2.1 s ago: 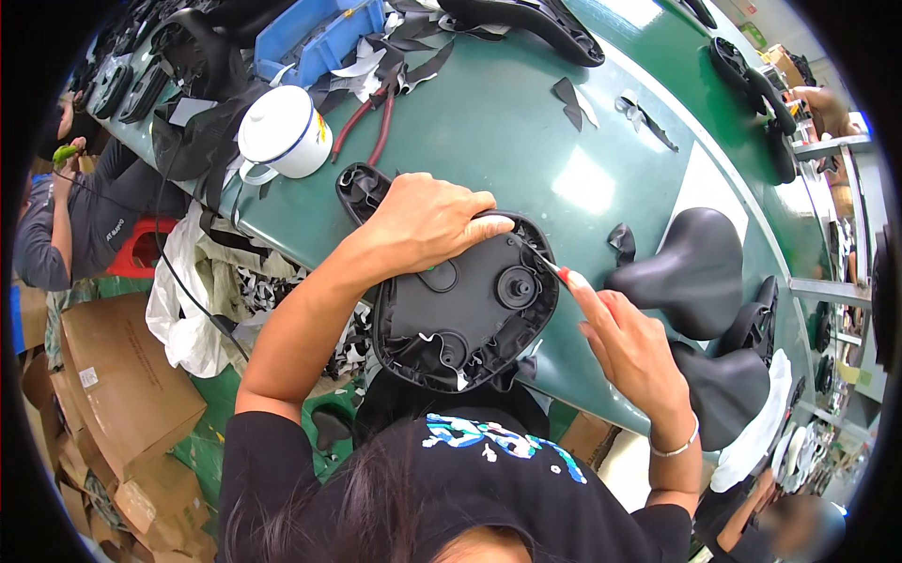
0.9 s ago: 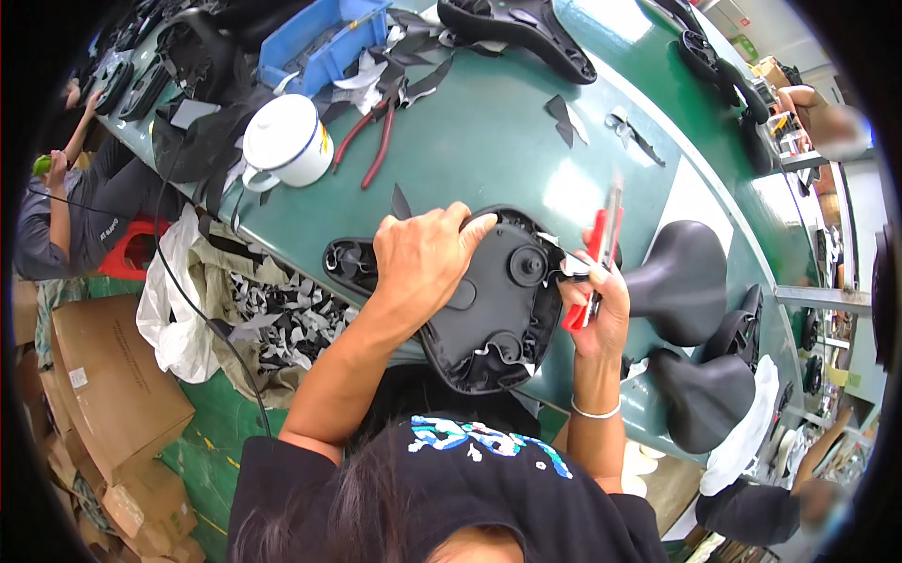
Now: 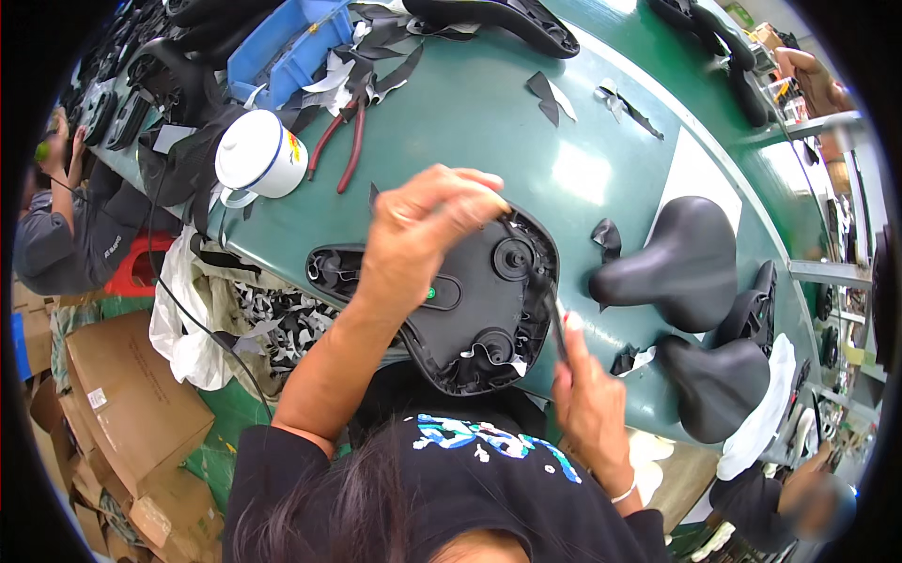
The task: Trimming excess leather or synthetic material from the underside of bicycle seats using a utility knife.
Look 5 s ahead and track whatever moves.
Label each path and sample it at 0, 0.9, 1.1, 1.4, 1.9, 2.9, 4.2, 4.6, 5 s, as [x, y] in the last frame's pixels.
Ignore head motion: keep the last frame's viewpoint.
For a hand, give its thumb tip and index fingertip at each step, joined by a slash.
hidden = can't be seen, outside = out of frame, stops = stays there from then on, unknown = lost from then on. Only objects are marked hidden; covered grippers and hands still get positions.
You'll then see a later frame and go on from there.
red utility knife: [560, 335] [561, 259] [567, 323] [572, 307] [580, 299] outside [706, 54] [776, 126] [571, 317]
black bicycle seat: [468, 298] [487, 309] [470, 311] [481, 300] [464, 301] outside stops
black bicycle seat: hidden hidden hidden hidden [715, 63] [715, 63] [666, 34] [693, 72] [473, 238]
black bicycle seat: hidden hidden hidden hidden outside outside [719, 217] stops
black and grey leather strip: [510, 225] [439, 236] [320, 239] [470, 191] [425, 184] [630, 157] [595, 201] [576, 183] [576, 183]
left hand: [481, 200]/[492, 214] [419, 186]/[433, 238] [323, 128]/[371, 146] [470, 189]/[474, 203] [463, 237]/[433, 228] [593, 177]/[603, 153] [601, 180]/[596, 167] [560, 99]/[561, 107] [458, 159]/[461, 157]
right hand: [564, 364]/[568, 312] [602, 289]/[561, 250] [592, 351]/[571, 299] [592, 346]/[584, 294] [548, 327]/[601, 277] outside [706, 42]/[712, 46] [740, 123]/[745, 98] [553, 339]/[559, 293]

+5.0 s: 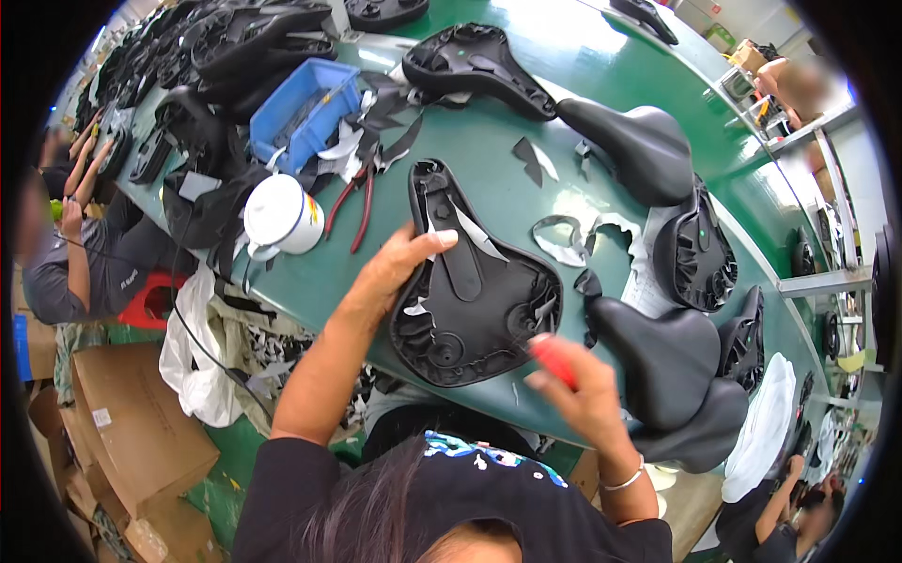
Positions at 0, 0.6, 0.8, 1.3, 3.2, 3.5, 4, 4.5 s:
red utility knife: [552, 362] [539, 370] [566, 372] [549, 281] [559, 364] [565, 338] [595, 380] [552, 209]
black bicycle seat: [468, 296] [446, 317] [439, 333] [440, 329] [471, 353] [473, 343] [468, 327] [492, 326]
left hand: [451, 230]/[455, 225] [418, 253]/[415, 253] [400, 288]/[388, 285] [496, 320]/[494, 283] [315, 243]/[306, 224] [448, 385]/[418, 329] [454, 380]/[396, 329] [508, 288]/[479, 265]
right hand: [538, 382]/[540, 342] [538, 397]/[547, 351] [548, 386]/[578, 344] [525, 306]/[544, 258] [577, 397]/[569, 349] [581, 365]/[569, 317] [576, 388]/[617, 349] [535, 245]/[540, 211]

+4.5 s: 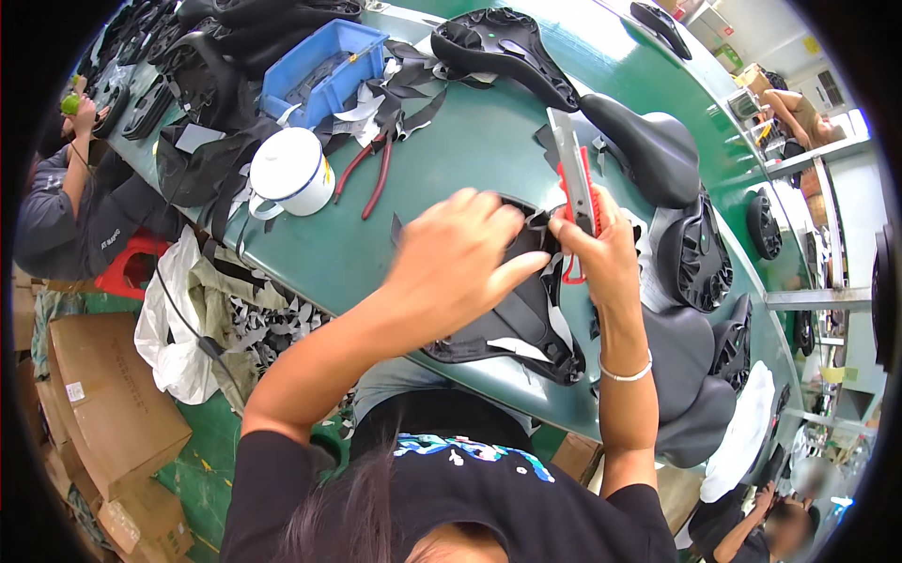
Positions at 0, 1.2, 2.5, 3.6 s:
red utility knife: [575, 190] [607, 386] [654, 150] [576, 292]
black bicycle seat: [500, 303] [591, 42] stops
black bicycle seat: [650, 149] [650, 149] [580, 124] [466, 276]
left hand: [533, 260]/[505, 235] [396, 187]/[385, 188] [565, 186]/[555, 147] [493, 208]/[483, 189]
right hand: [557, 222]/[562, 191] [602, 399]/[611, 368] [648, 133]/[637, 130] [586, 314]/[558, 276]

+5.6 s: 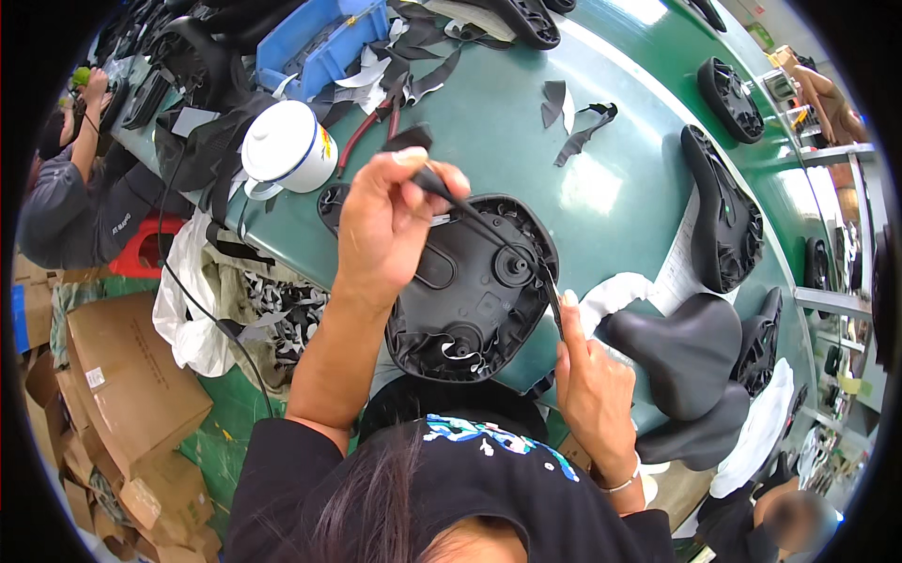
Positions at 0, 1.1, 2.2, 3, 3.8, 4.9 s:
red utility knife: [555, 307] [580, 263] [572, 398] [664, 49] [628, 332] [630, 250]
black bicycle seat: [465, 289] [487, 319] [503, 321] [503, 321] hidden hidden
black bicycle seat: [730, 99] [730, 99] [730, 99] [650, 17] [485, 246] [483, 300]
black and grey leather strip: [430, 180] [344, 191] [366, 135] [531, 218] hidden hidden
left hand: [440, 167]/[441, 211] [241, 188]/[293, 251] [370, 141]/[363, 143] [572, 156]/[555, 159] [512, 169]/[506, 161] [449, 252]/[418, 204]
right hand: [574, 345]/[573, 290] [620, 293]/[587, 253] [567, 420]/[594, 377] [656, 44]/[661, 46] [616, 346]/[628, 307] [588, 275]/[616, 228]

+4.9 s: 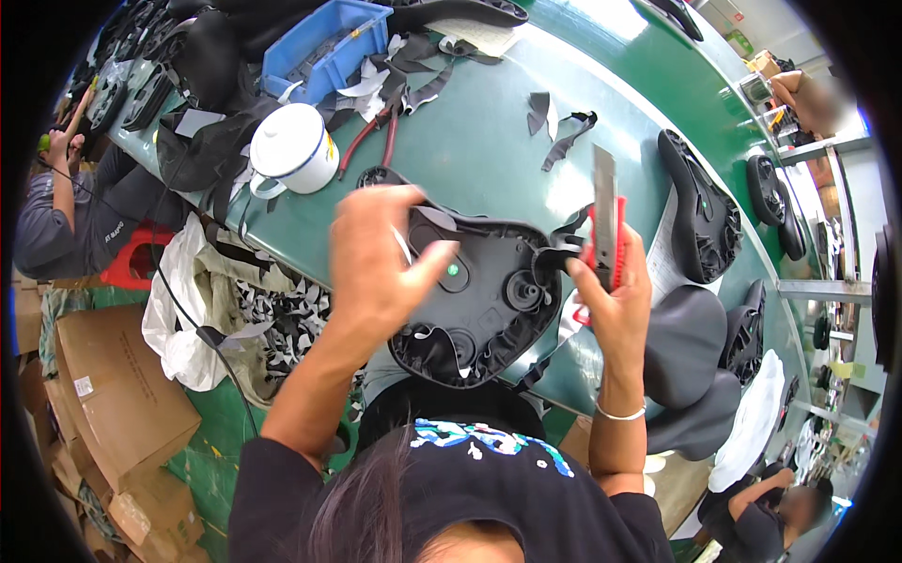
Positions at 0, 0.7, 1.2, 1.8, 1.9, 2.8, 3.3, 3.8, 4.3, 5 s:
red utility knife: [606, 236] [566, 320] [549, 308] [607, 321] [611, 316] [567, 370] [744, 217] [733, 143] [700, 129] [605, 278]
black bicycle seat: [472, 293] [477, 296] [468, 258] [521, 313] [521, 313] [531, 288] [463, 264] [580, 16] stops
black bicycle seat: [765, 190] [765, 190] [765, 190] [765, 190] [765, 190] [765, 190] [765, 190] [720, 98] [674, 61] [485, 250]
black and grey leather strip: [555, 256] [484, 220] [492, 144] [133, 204] [363, 123] [475, 147] stops
left hand: [439, 247]/[410, 201] [500, 215]/[497, 214] [489, 123]/[493, 141] [244, 114]/[271, 168] [398, 133]/[398, 139] [547, 367]/[494, 292] [446, 310]/[442, 243] [596, 149]/[591, 115] [582, 121]/[579, 113] [505, 179]/[496, 171]
right hand: [569, 262]/[592, 218] [569, 359]/[577, 311] [563, 340]/[568, 292] [623, 353]/[613, 306] [628, 346]/[620, 300] [563, 383]/[583, 344] [710, 222]/[727, 208] [719, 130]/[725, 131] [691, 116]/[690, 115] [606, 309]/[586, 261]

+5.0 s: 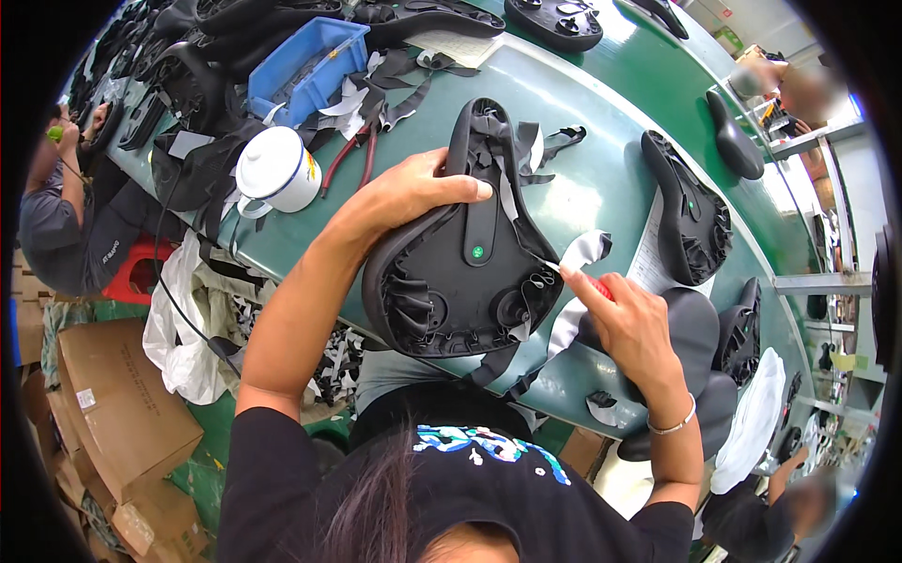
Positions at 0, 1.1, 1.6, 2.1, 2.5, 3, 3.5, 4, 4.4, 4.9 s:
red utility knife: [589, 284] [635, 230] [559, 278] [557, 257] [567, 269] [591, 325] [597, 270] [567, 387] [728, 258] [735, 213]
black bicycle seat: [462, 260] [446, 288] [458, 309] [473, 275] [474, 264] [501, 317] [510, 247] [504, 287] [535, 295] [552, 102]
black and grey leather strip: hidden [561, 257] [507, 248] [449, 181] [413, 143] [77, 217] hidden hidden hidden hidden
left hand: [483, 190]/[479, 182] [389, 248]/[340, 212] [524, 252]/[497, 256] [517, 187]/[505, 172] [380, 126]/[426, 135] [86, 184]/[97, 158] [480, 263]/[454, 184] [503, 373]/[462, 294] [479, 351]/[479, 277] [525, 92]/[546, 96]
right hand: [592, 315]/[568, 268] [590, 248]/[606, 214] [586, 314]/[575, 268] [565, 298]/[571, 250] [593, 301]/[573, 257] [615, 363]/[599, 314] [595, 318]/[602, 271] [559, 398]/[586, 358] [706, 275]/[730, 252] [713, 219]/[726, 203]

